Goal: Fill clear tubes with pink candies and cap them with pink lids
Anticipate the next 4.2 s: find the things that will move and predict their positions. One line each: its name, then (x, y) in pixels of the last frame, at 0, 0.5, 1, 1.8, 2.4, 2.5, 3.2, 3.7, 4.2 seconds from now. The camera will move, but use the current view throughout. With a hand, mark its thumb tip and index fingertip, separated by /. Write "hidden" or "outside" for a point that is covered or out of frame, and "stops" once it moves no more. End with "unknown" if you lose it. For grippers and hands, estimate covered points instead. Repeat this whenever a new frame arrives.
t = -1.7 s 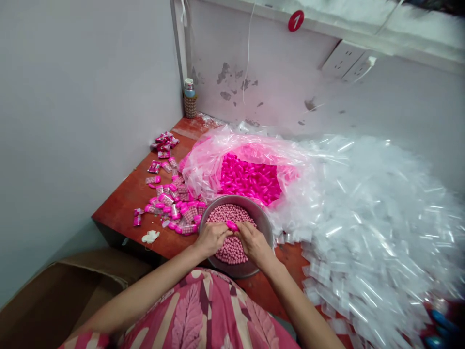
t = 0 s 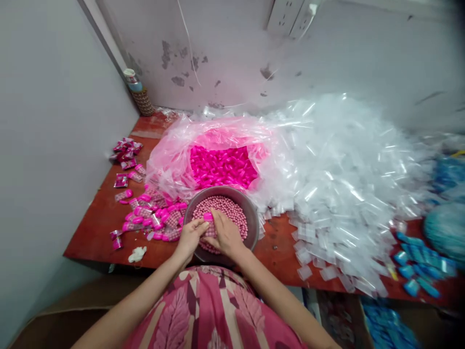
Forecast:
clear plastic tube: (208, 227) (197, 229) hidden hidden hidden hidden hidden hidden hidden
pink lid: (208, 217) (197, 218) hidden hidden hidden hidden hidden hidden hidden
clear plastic tube: hidden hidden hidden (241, 229) (237, 217) (233, 214) (218, 223) (207, 237) (212, 229)
clear plastic tube: hidden hidden hidden (236, 224) (211, 208) (214, 201) (220, 208) (224, 213) (224, 213)
left hand: (209, 224)/(210, 223) (197, 225)/(196, 222) (180, 214)/(177, 208) (233, 230)/(231, 235) (205, 206)/(207, 208) (209, 202)/(209, 198) (216, 222)/(213, 223) (185, 240)/(188, 237) (211, 233)/(215, 226)
right hand: (205, 239)/(210, 211) (214, 249)/(225, 217) (259, 229)/(262, 222) (242, 233)/(240, 222) (237, 224)/(236, 212) (230, 222)/(231, 209) (220, 227)/(216, 218) (208, 239)/(204, 236) (212, 238)/(209, 224)

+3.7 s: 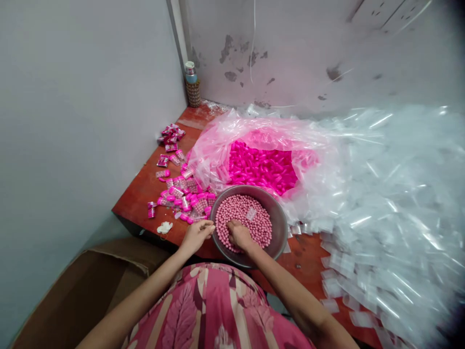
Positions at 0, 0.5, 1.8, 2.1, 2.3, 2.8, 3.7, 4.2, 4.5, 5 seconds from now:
clear plastic tube: (230, 231) (242, 224) (238, 206) (234, 199) (237, 196) (235, 206) (243, 218) (232, 219) (240, 224) (251, 220)
pink lid: hidden hidden hidden hidden (285, 177) (244, 235) (246, 241) (244, 237) (251, 224) (261, 222)
left hand: (214, 226)/(215, 225) (242, 228)/(245, 222) (236, 209)/(239, 202) (230, 196)/(235, 193) (230, 192)/(236, 192) (237, 205)/(239, 201) (246, 225)/(248, 215) (231, 221)/(234, 215) (242, 229)/(244, 222) (251, 225)/(255, 220)
right hand: (231, 233)/(227, 229) (242, 233)/(239, 219) (274, 186)/(268, 184) (276, 181)/(273, 183) (279, 176)/(279, 175) (249, 224)/(253, 222) (249, 222)/(245, 212) (252, 242)/(251, 240) (252, 229)/(255, 233) (261, 228)/(260, 218)

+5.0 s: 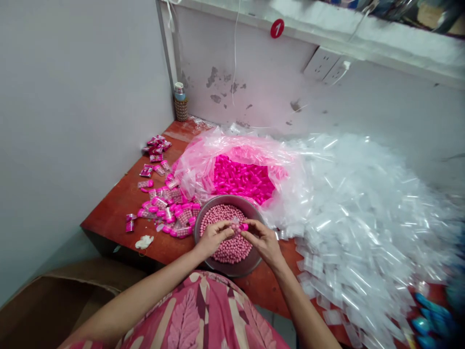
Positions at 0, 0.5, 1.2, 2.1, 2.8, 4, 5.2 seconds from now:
clear plastic tube: hidden hidden hidden hidden (269, 246) (234, 238) (232, 236)
left hand: (235, 229)/(238, 225) (232, 229)/(237, 224) (231, 227)/(236, 222) (234, 232)/(240, 232) (213, 212)/(211, 203) (218, 235)/(218, 232) (230, 236)/(234, 235)
right hand: (243, 232)/(242, 224) (239, 230)/(238, 225) (240, 235)/(238, 223) (239, 228)/(233, 228) (265, 253)/(268, 246) (237, 236)/(233, 236) (234, 241)/(232, 228)

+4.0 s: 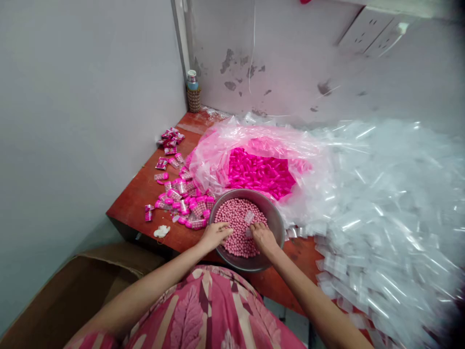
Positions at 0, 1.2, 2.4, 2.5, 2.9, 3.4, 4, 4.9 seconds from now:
clear plastic tube: (249, 233) (248, 232) (239, 215) (240, 216) (239, 211) (232, 216) (241, 226) (242, 223)
pink lid: hidden hidden hidden hidden hidden (280, 177) (247, 223) (248, 221)
left hand: (233, 230)/(233, 227) (246, 232)/(250, 231) (238, 215)/(241, 214) (238, 215)/(241, 213) (239, 212)/(240, 211) (232, 217)/(235, 213) (242, 226)/(247, 221) (243, 223)/(249, 218)
right hand: (252, 231)/(247, 231) (251, 238)/(248, 224) (275, 188)/(274, 188) (272, 186)/(273, 183) (271, 186)/(272, 182) (274, 182)/(273, 179) (249, 230)/(244, 218) (252, 228)/(245, 216)

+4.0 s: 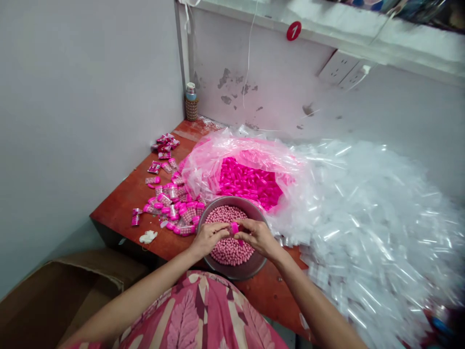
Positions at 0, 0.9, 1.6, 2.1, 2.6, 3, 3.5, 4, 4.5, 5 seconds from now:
clear plastic tube: (238, 224) (238, 224) (238, 224) (238, 224) (238, 224) (238, 225) (237, 224) (218, 229) (229, 226) (233, 233)
clear plastic tube: (228, 231) (230, 229) (222, 221) (228, 231) (209, 201) hidden hidden hidden hidden hidden
pink lid: (234, 228) (236, 227) (234, 220) (233, 228) (214, 196) hidden hidden hidden hidden hidden
left hand: (229, 231)/(234, 227) (231, 228)/(236, 223) (224, 218)/(228, 214) (230, 228)/(236, 226) (207, 198)/(209, 191) (189, 203)/(190, 197) (196, 232)/(200, 228) (196, 234)/(200, 231) (227, 227)/(232, 225) (235, 233)/(237, 236)
right hand: (235, 235)/(232, 223) (239, 233)/(233, 222) (246, 225)/(244, 221) (238, 227)/(228, 227) (246, 212)/(239, 210) (239, 224)/(245, 222) (241, 224)/(241, 221) (218, 233)/(216, 225) (231, 231)/(229, 223) (236, 238)/(236, 231)

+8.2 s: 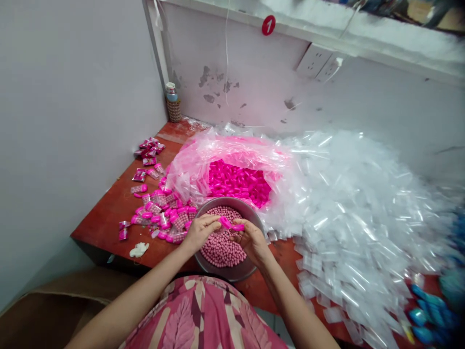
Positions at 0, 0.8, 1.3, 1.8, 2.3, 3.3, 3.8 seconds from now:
clear plastic tube: (220, 227) (209, 217) hidden hidden hidden hidden hidden
pink lid: (232, 225) (214, 211) hidden hidden hidden hidden hidden
clear plastic tube: hidden hidden hidden (273, 241) (228, 223) (227, 216) (230, 222)
clear plastic tube: hidden hidden hidden (283, 248) (256, 244) (232, 245) (209, 239)
left hand: (221, 225)/(226, 221) (208, 212)/(208, 207) (212, 218)/(209, 209) (253, 235)/(252, 238) (226, 216)/(224, 220) (222, 214)/(220, 209) (194, 225)/(195, 218)
right hand: (243, 225)/(236, 223) (241, 227)/(230, 225) (314, 259)/(325, 263) (281, 253)/(285, 242) (253, 249)/(251, 235) (237, 245)/(234, 242) (209, 244)/(207, 237)

